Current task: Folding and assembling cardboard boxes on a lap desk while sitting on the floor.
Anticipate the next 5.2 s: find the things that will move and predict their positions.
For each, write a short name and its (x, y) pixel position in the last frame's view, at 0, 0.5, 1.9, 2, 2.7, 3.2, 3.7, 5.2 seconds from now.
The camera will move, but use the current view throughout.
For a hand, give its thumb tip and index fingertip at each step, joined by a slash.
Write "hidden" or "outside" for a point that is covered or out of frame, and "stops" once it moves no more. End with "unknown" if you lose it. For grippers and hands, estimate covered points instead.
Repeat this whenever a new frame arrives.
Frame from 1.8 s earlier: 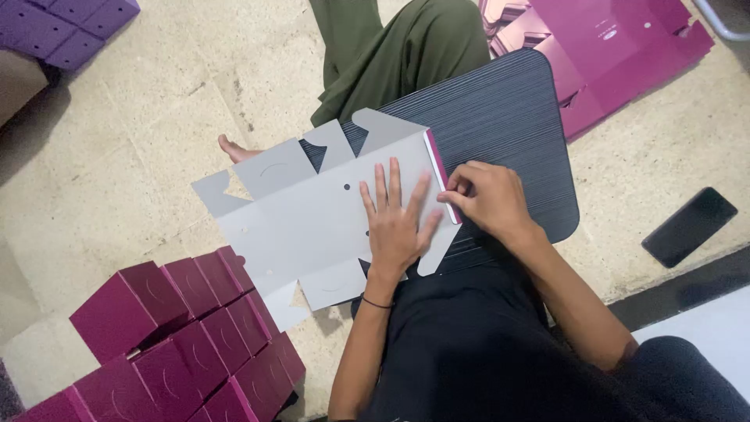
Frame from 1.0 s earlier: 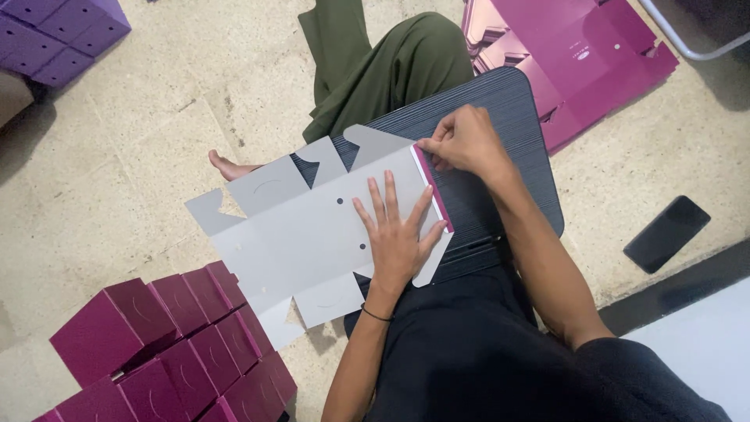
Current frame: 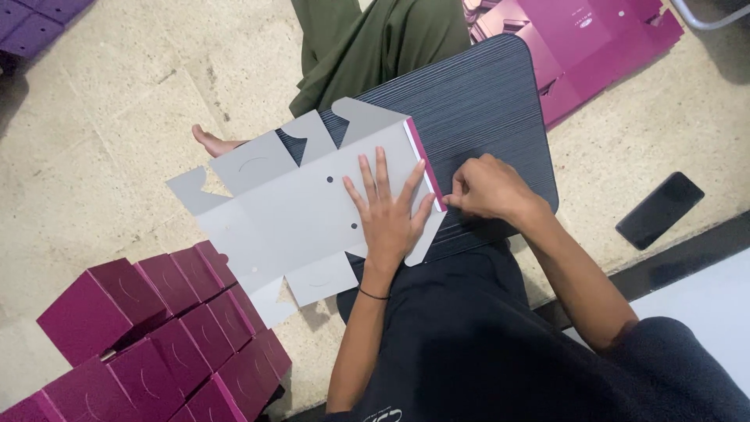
left hand: (434, 196)/(424, 161) (427, 167)/(414, 124) (435, 185)/(413, 116) (436, 184)/(413, 116) (428, 180)/(415, 119) (408, 166)/(414, 121) (389, 158)/(353, 113) (382, 197)/(386, 152)
right hand: (451, 200)/(461, 205) (452, 201)/(463, 205) (435, 151)/(452, 149) (437, 154)/(453, 153) (452, 196)/(462, 196) (452, 205)/(427, 125) (447, 190)/(415, 133) (400, 150)/(397, 131)

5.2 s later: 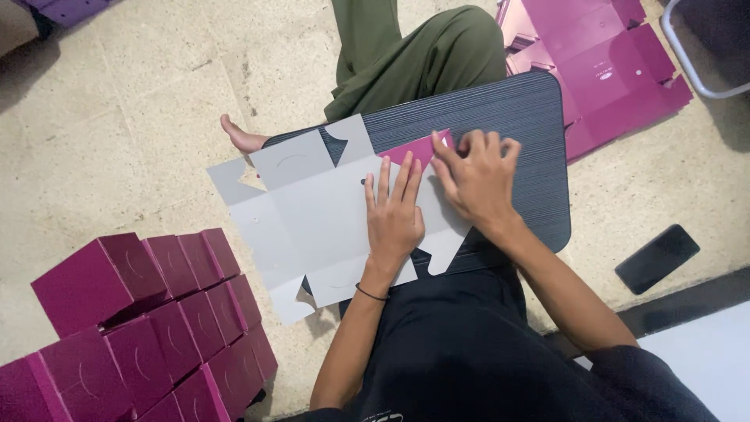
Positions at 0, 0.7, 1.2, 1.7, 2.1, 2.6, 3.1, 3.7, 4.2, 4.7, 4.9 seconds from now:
left hand: (408, 204)/(420, 161) (407, 207)/(421, 161) (404, 210)/(419, 163) (407, 208)/(416, 164) (413, 208)/(419, 164) (405, 207)/(423, 163) (405, 210)/(424, 164) (437, 209)/(423, 165) (473, 219)/(430, 162) stops
right hand: (435, 161)/(433, 143) (462, 143)/(461, 129) (454, 134)/(456, 134) (446, 130)/(457, 132) (458, 129)/(461, 134) (478, 218)/(486, 217) (475, 220)/(480, 216) (456, 191)/(469, 198) (470, 204)/(484, 189) (459, 177)/(476, 163) (454, 167)/(476, 161)

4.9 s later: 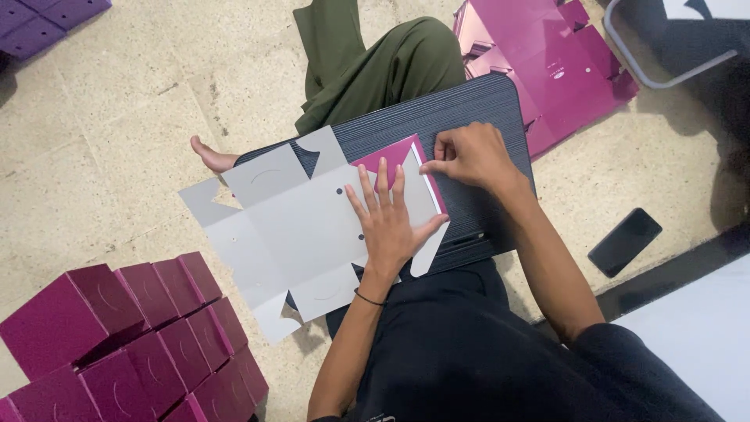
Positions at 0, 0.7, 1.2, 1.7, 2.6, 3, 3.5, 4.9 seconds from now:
left hand: (448, 220)/(401, 166) (446, 219)/(400, 167) (447, 217)/(400, 166) (414, 240)/(399, 178) (409, 233)/(399, 183) (407, 239)/(398, 184) (416, 235)/(398, 184) (437, 229)/(400, 182)
right hand: (424, 169)/(444, 161) (419, 149)/(438, 161) (438, 193)/(457, 199) (443, 206)/(431, 183) (449, 222)/(432, 191) (442, 226)/(435, 189) (443, 222)/(467, 220) (452, 218)/(467, 208)

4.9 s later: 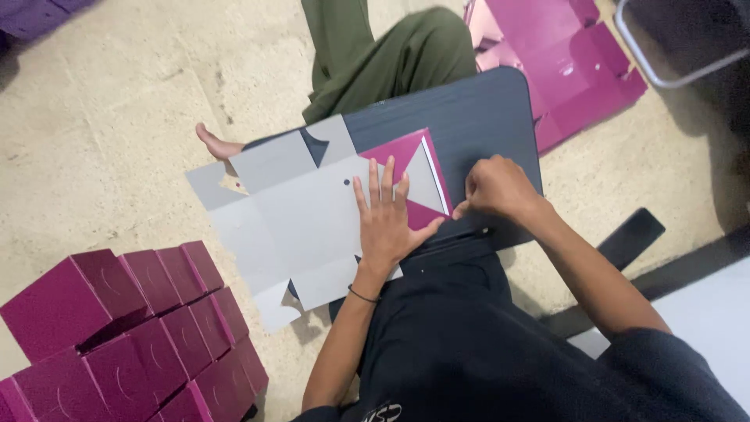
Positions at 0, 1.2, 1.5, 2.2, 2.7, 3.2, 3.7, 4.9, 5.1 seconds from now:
left hand: (444, 222)/(408, 174) (443, 222)/(406, 175) (437, 228)/(392, 190) (433, 226)/(389, 191) (425, 229)/(383, 191) (423, 225)/(388, 190) (423, 227)/(389, 191) (401, 197)/(379, 148) (407, 190)/(384, 145)
right hand: (459, 211)/(474, 202) (439, 173)/(454, 184) (438, 175)/(451, 185) (436, 179)/(447, 175) (443, 171)/(450, 174) (444, 187)/(447, 177) (448, 181)/(441, 178) (434, 192)/(425, 156) (435, 192)/(423, 155)

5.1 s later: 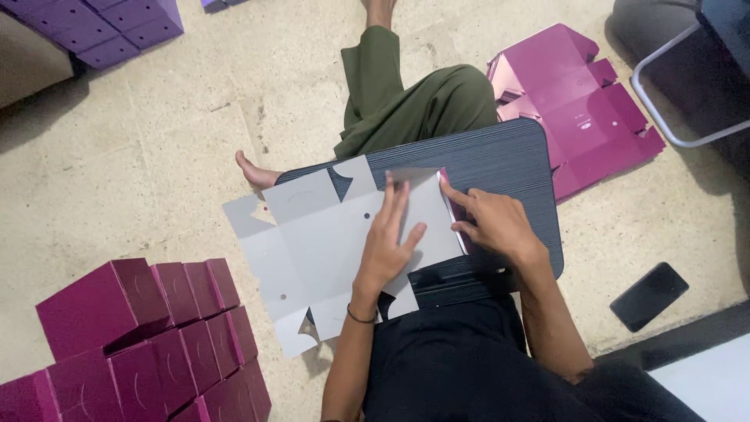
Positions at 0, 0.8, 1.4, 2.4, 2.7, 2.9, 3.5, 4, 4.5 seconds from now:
grey and magenta cardboard box blank: (353, 245) (352, 254) (350, 253) (348, 251) (348, 250) (349, 250) (392, 212) stops
left hand: (428, 222)/(409, 180) (440, 267)/(410, 234) (435, 317)/(422, 218) (415, 267)/(414, 211) (415, 266)/(414, 209) (417, 266)/(414, 208) (455, 241)/(462, 181) (421, 283)/(436, 238) (430, 243)/(406, 208)
right hand: (454, 227)/(445, 192) (462, 257)/(438, 184) (459, 258)/(438, 184) (461, 253)/(475, 249) (462, 251)/(476, 247) (467, 252)/(479, 248) (463, 227)/(479, 239) (463, 224)/(480, 237) (457, 239)/(462, 238)

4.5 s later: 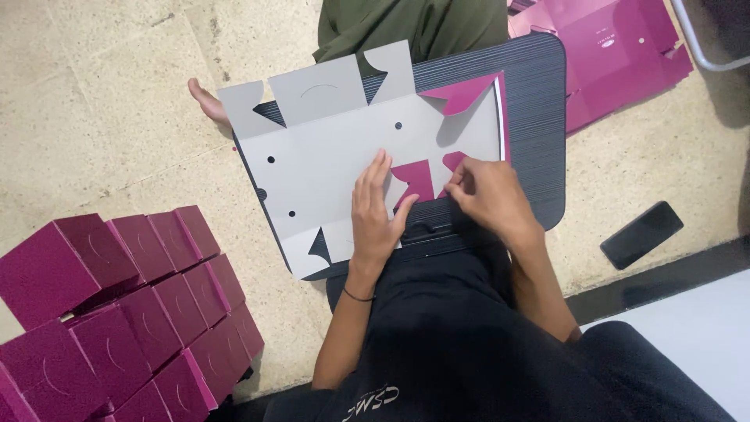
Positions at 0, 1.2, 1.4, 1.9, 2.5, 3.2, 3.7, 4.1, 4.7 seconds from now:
grey and magenta cardboard box blank: (373, 159) (374, 157) (376, 157) (391, 151) stops
left hand: (418, 194)/(390, 155) (395, 204)/(386, 161) (395, 204)/(386, 161) (410, 200)/(402, 157) (397, 250)/(395, 211) (354, 197)/(347, 180) (407, 198)/(356, 177) (394, 200)/(356, 178) (338, 211)/(350, 191)
right hand: (448, 188)/(454, 187) (438, 199)/(441, 196) (435, 205)/(440, 202) (416, 184)/(431, 197) (415, 184)/(429, 197) (415, 182)/(429, 195) (412, 186)/(430, 195) (402, 181)/(430, 192) (404, 181)/(432, 191)

